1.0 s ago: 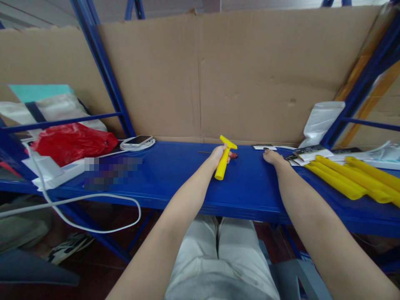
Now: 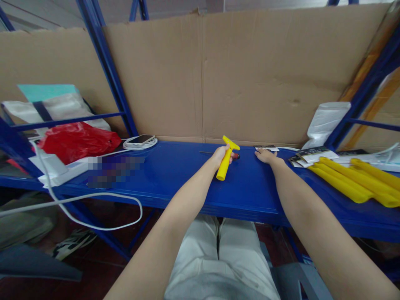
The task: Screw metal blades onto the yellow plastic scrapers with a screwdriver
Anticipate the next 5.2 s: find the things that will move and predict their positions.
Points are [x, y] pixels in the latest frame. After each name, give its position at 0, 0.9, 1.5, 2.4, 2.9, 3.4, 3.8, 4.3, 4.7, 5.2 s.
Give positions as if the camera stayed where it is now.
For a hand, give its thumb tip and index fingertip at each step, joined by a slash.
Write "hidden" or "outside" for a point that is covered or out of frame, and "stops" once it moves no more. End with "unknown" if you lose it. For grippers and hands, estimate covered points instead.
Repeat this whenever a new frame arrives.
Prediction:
red and black screwdriver: [232, 156] [232, 156] [229, 155] [241, 145] [251, 134] [250, 136] stops
left hand: [228, 145]/[234, 148] [229, 146]/[233, 147] [225, 150]/[220, 144] [222, 149]/[218, 144] [227, 154]/[224, 147] [229, 152]/[227, 148] [228, 153]/[226, 147] [228, 153]/[227, 146] [226, 153]/[224, 147] [226, 153]/[224, 147]
right hand: [254, 151]/[254, 149] [252, 150]/[251, 147] [229, 158]/[232, 160] [248, 137]/[253, 141] [267, 117]/[268, 126] [265, 118]/[266, 126] [265, 119]/[266, 126] [267, 123]/[269, 129] [263, 122]/[266, 131] [261, 124]/[266, 129]

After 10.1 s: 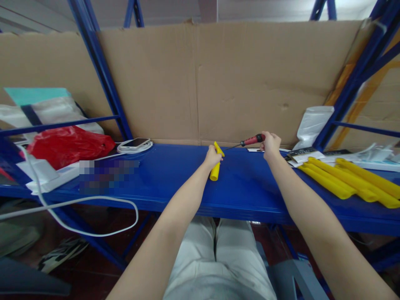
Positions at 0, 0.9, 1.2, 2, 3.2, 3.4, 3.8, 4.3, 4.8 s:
yellow plastic scraper: [217, 163] [221, 161] [223, 161] [225, 162] [223, 161] [223, 161] [223, 161] [224, 156] [224, 157]
red and black screwdriver: [248, 142] [228, 160] stops
right hand: [262, 132]/[265, 134] [233, 160]/[235, 160] [232, 149]/[232, 149] [234, 144]/[235, 145] [268, 155]/[266, 155] unknown

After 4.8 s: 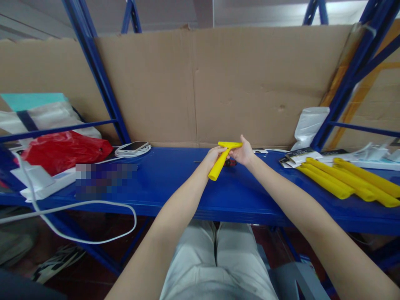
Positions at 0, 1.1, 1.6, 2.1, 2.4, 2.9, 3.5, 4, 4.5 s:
thin metal blade: hidden hidden hidden hidden hidden hidden hidden [238, 154] [272, 155]
left hand: [228, 149]/[231, 145] [228, 151]/[232, 146] [226, 150]/[230, 145] [223, 152]/[221, 147] [224, 154]/[223, 147] [228, 155]/[226, 147] [230, 155]/[235, 143] [227, 160]/[238, 156] [228, 161]/[237, 158]
right hand: [240, 135]/[226, 138] [236, 141]/[229, 141] [237, 141]/[230, 142] [271, 141]/[261, 144] [277, 145]/[268, 147] [279, 146]/[268, 150] [268, 143]/[261, 146] [237, 156]/[240, 158] [268, 152]/[274, 155]

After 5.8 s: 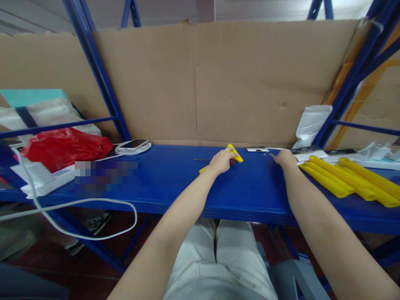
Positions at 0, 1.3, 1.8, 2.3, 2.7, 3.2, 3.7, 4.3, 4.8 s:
yellow plastic scraper: [223, 159] [226, 160] [226, 160] [226, 160] [227, 160] [226, 160] [226, 156] [243, 146] [246, 147]
small yellow clamp plate: hidden [240, 151] [241, 152] [251, 154] [250, 159] [250, 156] [252, 158] stops
left hand: [229, 160]/[238, 157] [232, 160]/[240, 155] [231, 161]/[239, 152] [230, 159]/[239, 151] [230, 159]/[239, 151] [231, 159]/[239, 151] [228, 155]/[235, 139] [240, 163]/[244, 146] [247, 173]/[252, 154]
right hand: [269, 156]/[279, 156] [237, 148]/[232, 147] [238, 151]/[233, 151] [253, 154]/[251, 152] [249, 157]/[248, 157] [250, 158]/[248, 156] [238, 144]/[240, 153] [251, 134]/[252, 136] [251, 133]/[253, 135]

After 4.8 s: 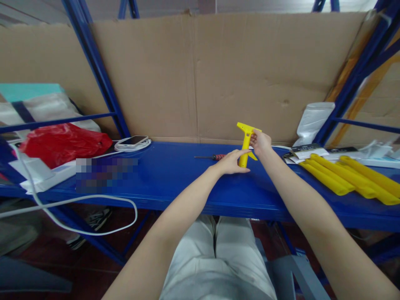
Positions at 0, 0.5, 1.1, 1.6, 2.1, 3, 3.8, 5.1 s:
yellow plastic scraper: [246, 144] [244, 144] [234, 143] [235, 143] [241, 146] [240, 149] [240, 148] [242, 151]
left hand: [247, 170]/[252, 152] [246, 166]/[248, 153] [237, 153]/[241, 151] [235, 152]/[242, 148] [233, 152]/[240, 148] stops
right hand: [252, 130]/[254, 132] [239, 137]/[241, 136] [233, 146]/[232, 148] [234, 146]/[233, 146] [243, 144]/[240, 147] [242, 156]/[245, 150] [240, 156]/[243, 152] [249, 156]/[243, 156]

